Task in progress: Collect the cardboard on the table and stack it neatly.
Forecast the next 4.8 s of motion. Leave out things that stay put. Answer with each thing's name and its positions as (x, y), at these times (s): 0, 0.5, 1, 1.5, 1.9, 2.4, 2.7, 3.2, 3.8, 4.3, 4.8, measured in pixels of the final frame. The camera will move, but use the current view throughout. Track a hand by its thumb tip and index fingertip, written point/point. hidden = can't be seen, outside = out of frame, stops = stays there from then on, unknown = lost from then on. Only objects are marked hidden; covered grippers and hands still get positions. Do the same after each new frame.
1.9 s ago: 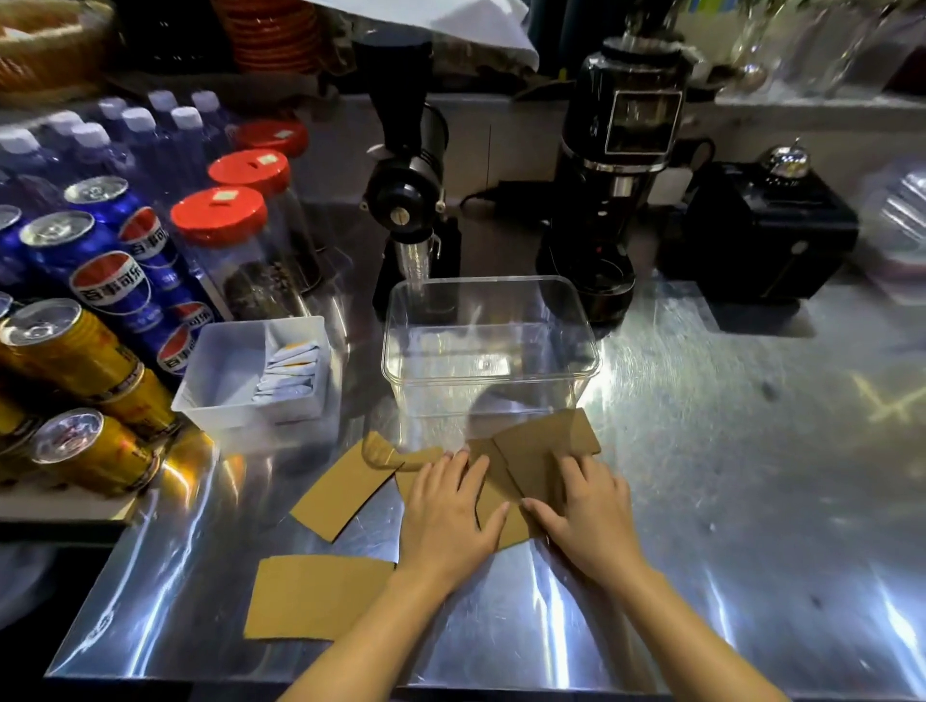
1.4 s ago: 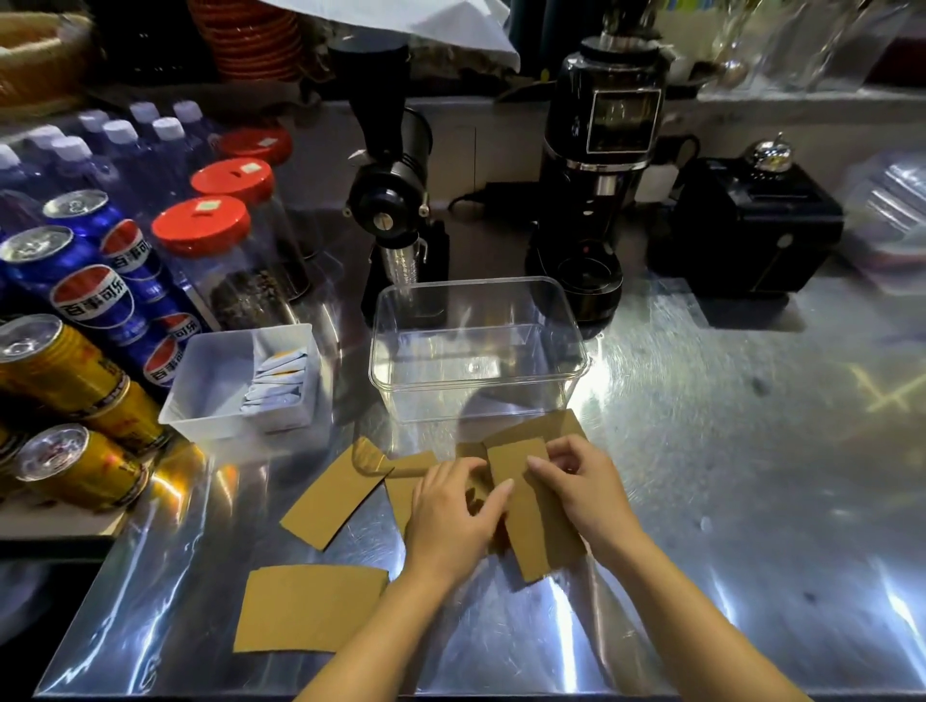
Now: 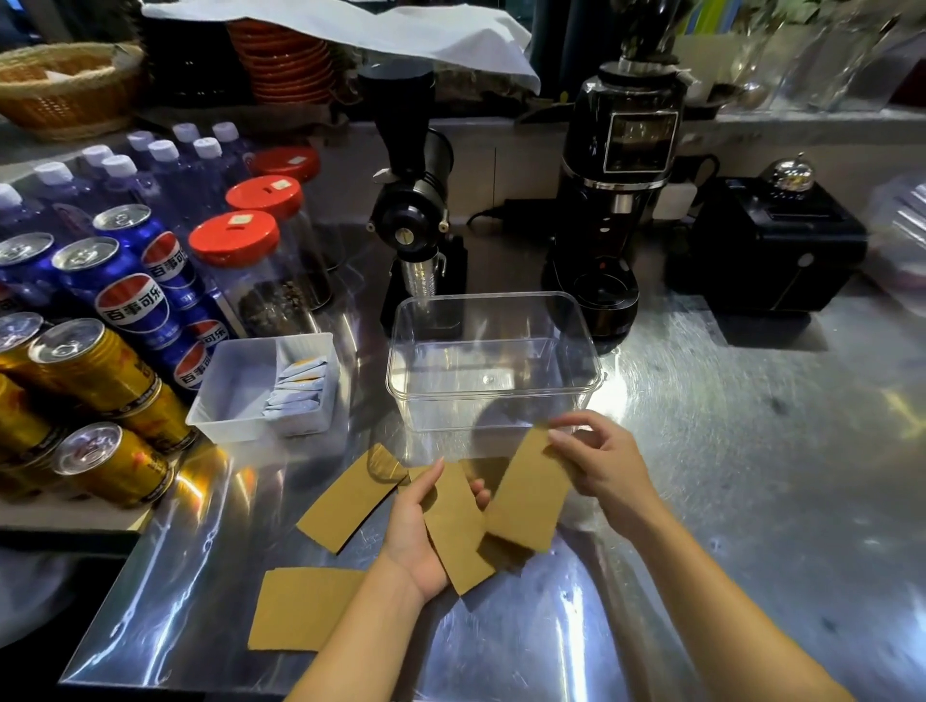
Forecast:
brown cardboard sleeve (base of the stack): (457, 530) (470, 556) (437, 527) (443, 531) (442, 557) (409, 552) (363, 547) (345, 557) (364, 584) (309, 619) (254, 610)
brown cardboard sleeve: (530, 489) (464, 528) (435, 519) (443, 528) hidden hidden hidden hidden hidden hidden hidden
brown cardboard sleeve: (501, 547) (501, 547) (504, 531) (525, 512) (490, 520) (407, 552) (344, 554) (304, 579) (315, 623) hidden hidden
brown cardboard sleeve: (420, 478) (420, 478) (420, 478) (420, 478) (420, 478) (420, 478) (425, 541) (429, 548) (391, 572) (206, 657) (159, 655)
left hand: (453, 460)/(486, 480) (484, 495)/(503, 487) (444, 467)/(453, 454) (458, 460)/(478, 465) (452, 460)/(493, 483) (424, 484)/(436, 460) (366, 476)/(395, 465) (350, 492)/(371, 479) (389, 501)/(414, 500) (334, 534)/(369, 514) (257, 540)/(281, 515)
right hand: (545, 431)/(545, 426) (488, 467)/(491, 447) (488, 525)/(494, 473) (502, 447)/(503, 446) (489, 463)/(490, 460) (461, 490)/(464, 470) (419, 537)/(421, 458) (444, 491)/(460, 474) (436, 462)/(439, 464) (369, 490)/(382, 473) (348, 512)/(401, 459)

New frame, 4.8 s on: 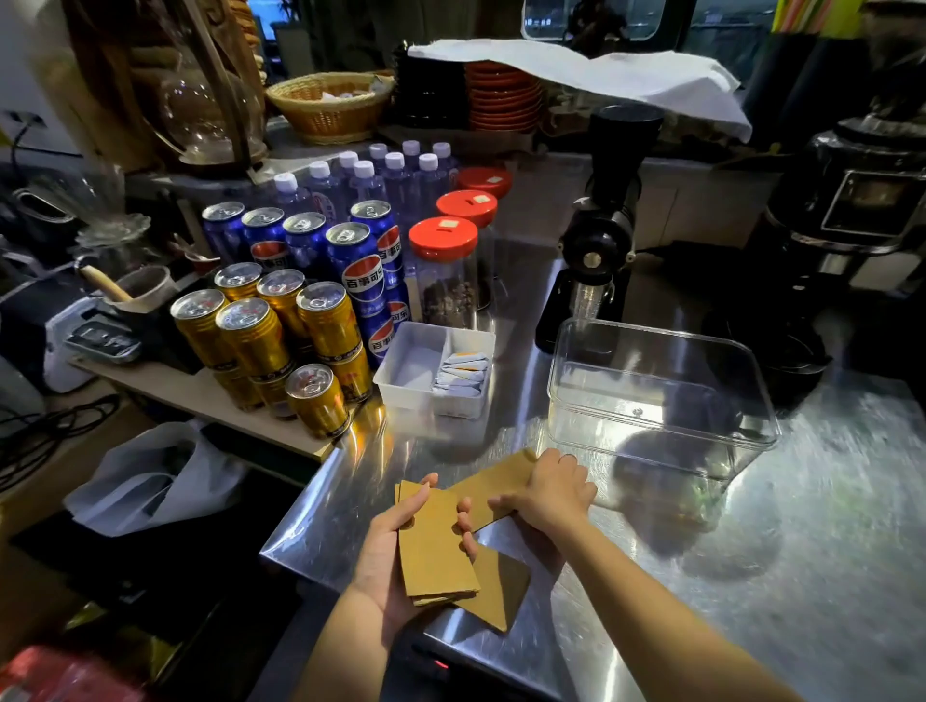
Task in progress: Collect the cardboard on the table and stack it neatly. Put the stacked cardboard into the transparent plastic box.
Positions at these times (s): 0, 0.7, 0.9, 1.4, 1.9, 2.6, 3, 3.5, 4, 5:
brown cardboard sleeve (base of the stack): (434, 546) (500, 567) (505, 562) (538, 565) (635, 527) (639, 542) (595, 499) (464, 563) (471, 566) (579, 536)
brown cardboard sleeve: (495, 488) (536, 497) (529, 534) hidden hidden hidden hidden hidden hidden hidden
left hand: (442, 489)/(452, 477) (513, 474)/(546, 500) (508, 467)/(559, 509) (582, 567)/(607, 533) (618, 521)/(610, 507) (617, 510)/(613, 512) (564, 482)/(558, 444) (442, 545)/(425, 505) (456, 564)/(431, 541) (535, 485)/(552, 514)
right hand: (488, 495)/(540, 463) (555, 455)/(561, 448) (530, 484)/(541, 476) (567, 541)/(559, 512) (645, 531)/(662, 517) (679, 519)/(668, 529) (621, 501)/(625, 484) (492, 549)/(504, 540) (483, 573)/(527, 533) (621, 497)/(609, 517)

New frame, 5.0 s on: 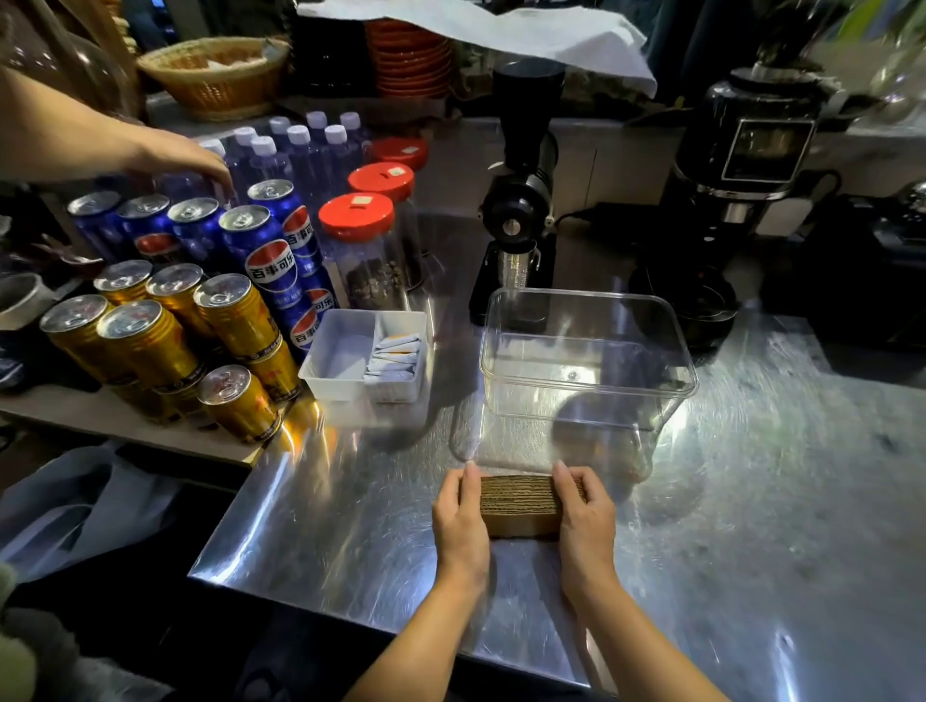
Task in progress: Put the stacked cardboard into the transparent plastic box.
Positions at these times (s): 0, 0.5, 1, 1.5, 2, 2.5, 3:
brown cardboard sleeve (base of the stack): (519, 505) (524, 506) (521, 508) (530, 497) (579, 318) (571, 339) (565, 341)
left hand: (472, 462)/(492, 488) (487, 466)/(499, 488) (500, 531)/(491, 491) (507, 512)/(496, 477) (561, 310)/(539, 296) (549, 337)/(535, 334) (538, 332)/(522, 328)
right hand: (556, 461)/(546, 483) (565, 467)/(550, 490) (548, 479)/(548, 485) (564, 515)/(570, 475) (610, 320)/(614, 309) (595, 338)/(602, 342) (590, 331)/(602, 348)

